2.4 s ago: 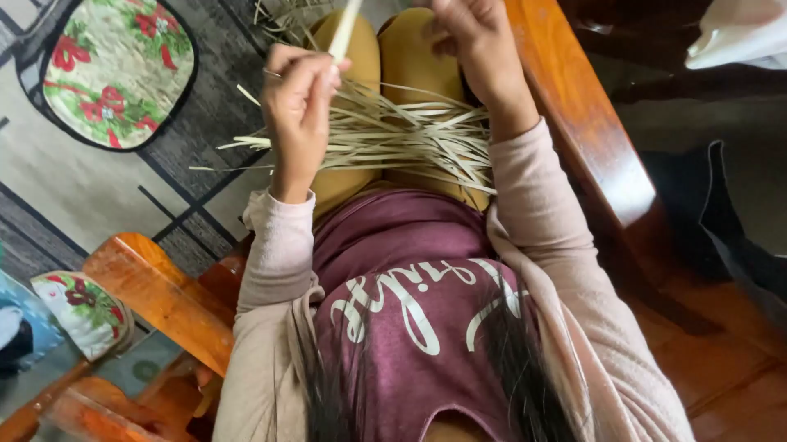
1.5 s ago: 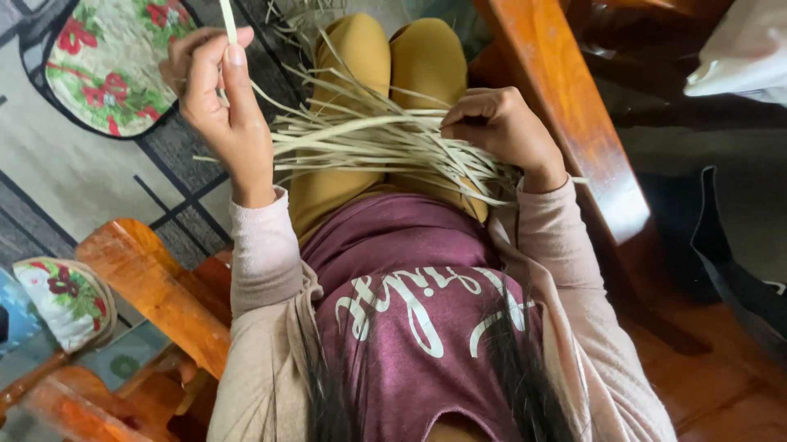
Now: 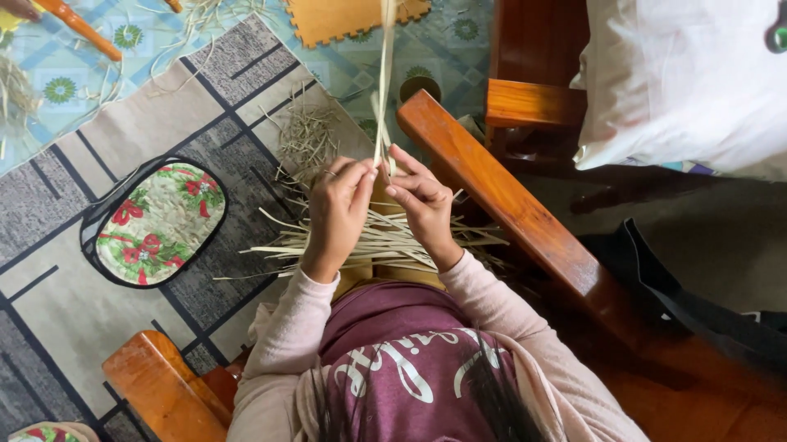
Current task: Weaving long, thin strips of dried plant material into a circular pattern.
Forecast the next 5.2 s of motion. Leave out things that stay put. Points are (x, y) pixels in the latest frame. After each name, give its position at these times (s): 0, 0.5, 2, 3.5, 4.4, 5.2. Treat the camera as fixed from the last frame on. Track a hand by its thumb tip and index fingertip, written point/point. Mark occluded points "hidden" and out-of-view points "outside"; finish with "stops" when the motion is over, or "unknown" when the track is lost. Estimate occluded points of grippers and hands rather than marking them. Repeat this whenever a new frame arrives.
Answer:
small bunch of pale dried weaving strips: (381, 123) (378, 149) (387, 165) (368, 189) (365, 204) (336, 171)
left hand: (369, 172)/(376, 173) (376, 177)/(382, 185) (347, 201)/(356, 207) (335, 231)/(338, 242) (342, 237)/(347, 248) (323, 190)/(329, 191)
right hand: (385, 189)/(389, 178) (375, 183)/(378, 181) (402, 134)/(400, 138) (438, 112)/(435, 82) (432, 120)/(437, 137) (367, 167)/(366, 190)

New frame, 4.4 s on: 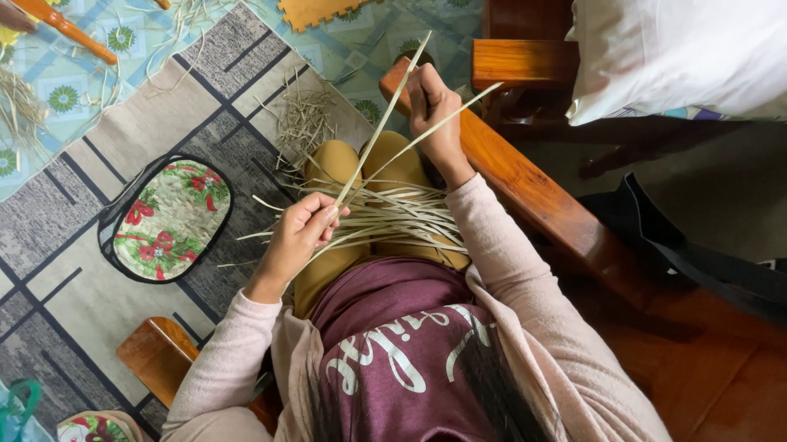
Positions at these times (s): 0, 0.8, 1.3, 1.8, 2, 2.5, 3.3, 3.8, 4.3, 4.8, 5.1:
small bunch of pale dried weaving strips: (354, 176) (319, 142) (355, 158) (352, 170) (323, 173) (286, 159) (314, 170) (361, 185) (377, 188) (382, 190) (267, 188)
left hand: (334, 211)/(340, 221) (309, 164)/(316, 165) (326, 205)/(330, 209) (316, 227)/(321, 236) (311, 194)/(298, 218) (288, 100)/(298, 100) (302, 193)/(307, 202) (350, 233)/(348, 237) (363, 248)/(360, 251) (362, 244)/(361, 245) (269, 218)/(282, 221)
right hand: (415, 82)/(422, 99) (348, 134)/(351, 159) (370, 115)/(353, 127) (406, 79)/(384, 81) (408, 71)/(380, 64) (280, 161)/(267, 164) (373, 139)/(370, 136) (380, 128)/(365, 126) (417, 115)/(394, 122) (398, 121)/(399, 96) (381, 114)/(369, 97)

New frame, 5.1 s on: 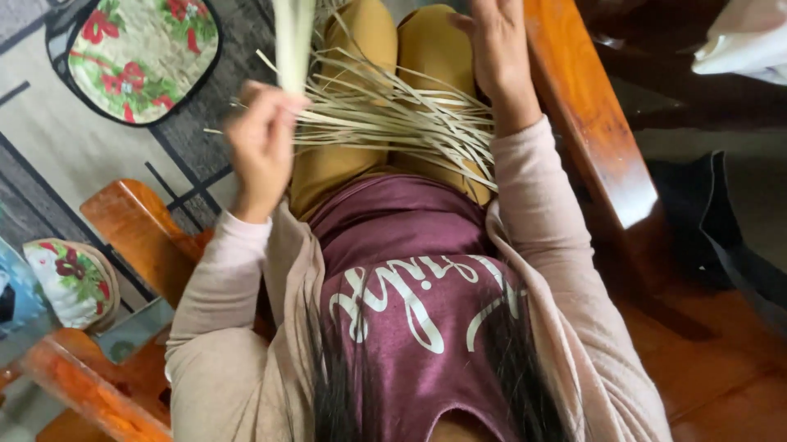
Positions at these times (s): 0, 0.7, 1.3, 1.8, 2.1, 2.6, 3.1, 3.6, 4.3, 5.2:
small bunch of pale dried weaving strips: (293, 55) (208, 51) (398, 20) (432, 49) (444, 140) (445, 142) (445, 140) (451, 135) (345, 57) (368, 54)
left hand: (290, 100)/(305, 107) (213, 72)/(220, 90) (380, 60)/(401, 21) (411, 80)/(409, 96) (429, 153)/(430, 151) (411, 186)/(406, 191) (425, 207)/(422, 211) (414, 192)/(411, 194) (334, 92)/(345, 86) (341, 92)/(349, 109)
right hand: outside (438, 93)/(444, 101) (465, 101)/(454, 84) (473, 30)/(445, 24) (453, 38)/(442, 59) (497, 17)/(471, 11) (522, 13)/(494, 12) (533, 13)/(505, 4) outside (424, 43)/(416, 45)

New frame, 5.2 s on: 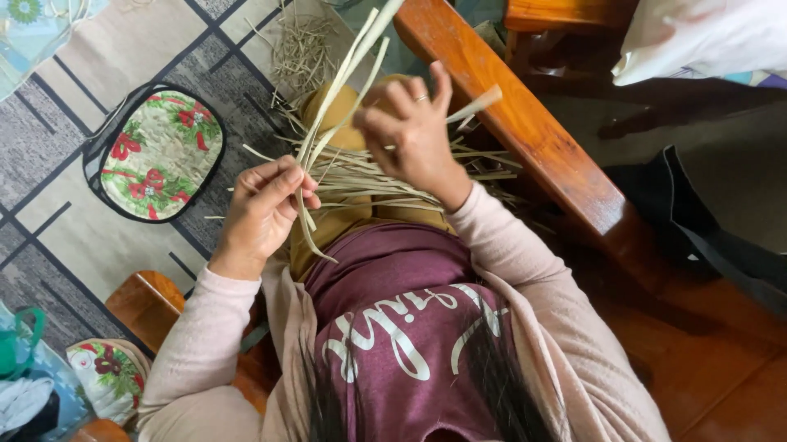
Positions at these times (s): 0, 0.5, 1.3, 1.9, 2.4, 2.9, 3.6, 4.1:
small bunch of pale dried weaving strips: (315, 141) (270, 159) (346, 135) (347, 142) (346, 147) (184, 148) (222, 153) (243, 156)
left hand: (298, 174)/(308, 185) (261, 196)/(273, 200) (346, 156)/(355, 165) (342, 171)/(349, 180) (341, 172)/(349, 175) (181, 162)/(203, 163) (203, 173)/(214, 177) (239, 173)/(245, 179)
right hand: (363, 121)/(357, 124) (513, 42)/(497, 51) (356, 147)/(344, 145) (374, 134)/(363, 124) (354, 144)/(348, 133) (445, 40)/(448, 44) (348, 199)/(346, 199) (325, 191)/(328, 193)

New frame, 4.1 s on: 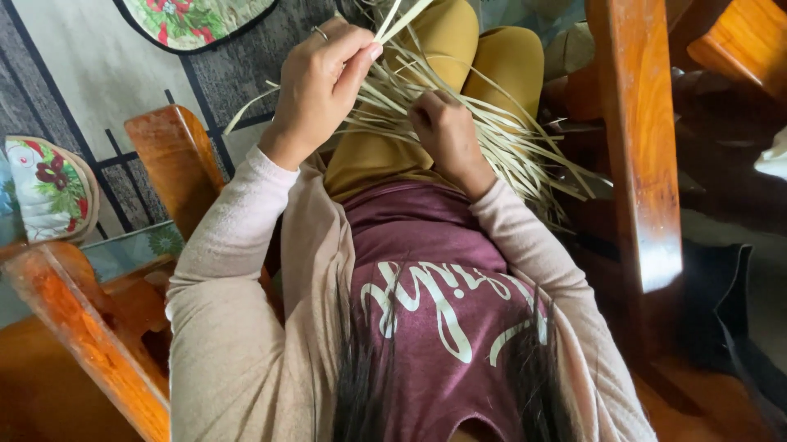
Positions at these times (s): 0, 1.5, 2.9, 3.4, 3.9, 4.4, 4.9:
small bunch of pale dried weaving strips: (389, 27) (263, 85) outside (542, 7) outside (598, 7) (645, 64)
single pale dried plant strip: hidden (416, 54) outside (571, 30) outside outside outside
left hand: (375, 45)/(371, 56) outside outside outside outside (583, 35)/(586, 46) (610, 101)/(599, 112)
right hand: (413, 113)/(417, 117) (487, 122)/(490, 127) (541, 83)/(539, 83) (527, 93)/(525, 99) (512, 104)/(513, 106) (690, 38)/(669, 57) (715, 26)/(704, 35)

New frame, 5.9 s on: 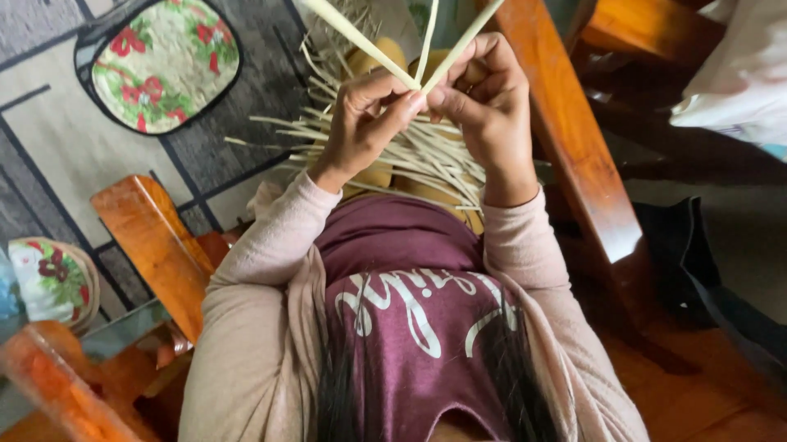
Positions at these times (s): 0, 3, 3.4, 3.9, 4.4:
small bunch of pale dried weaving strips: (421, 86) (180, 12) (172, 2) (91, 40) hidden
left hand: (422, 99)/(420, 115) (178, 19)/(205, 27) (169, 13)/(196, 16) (153, 15)/(182, 26) unknown
right hand: (431, 92)/(450, 68) outside (396, 43)/(384, 35) (388, 128)/(386, 125) (288, 117)/(298, 116)

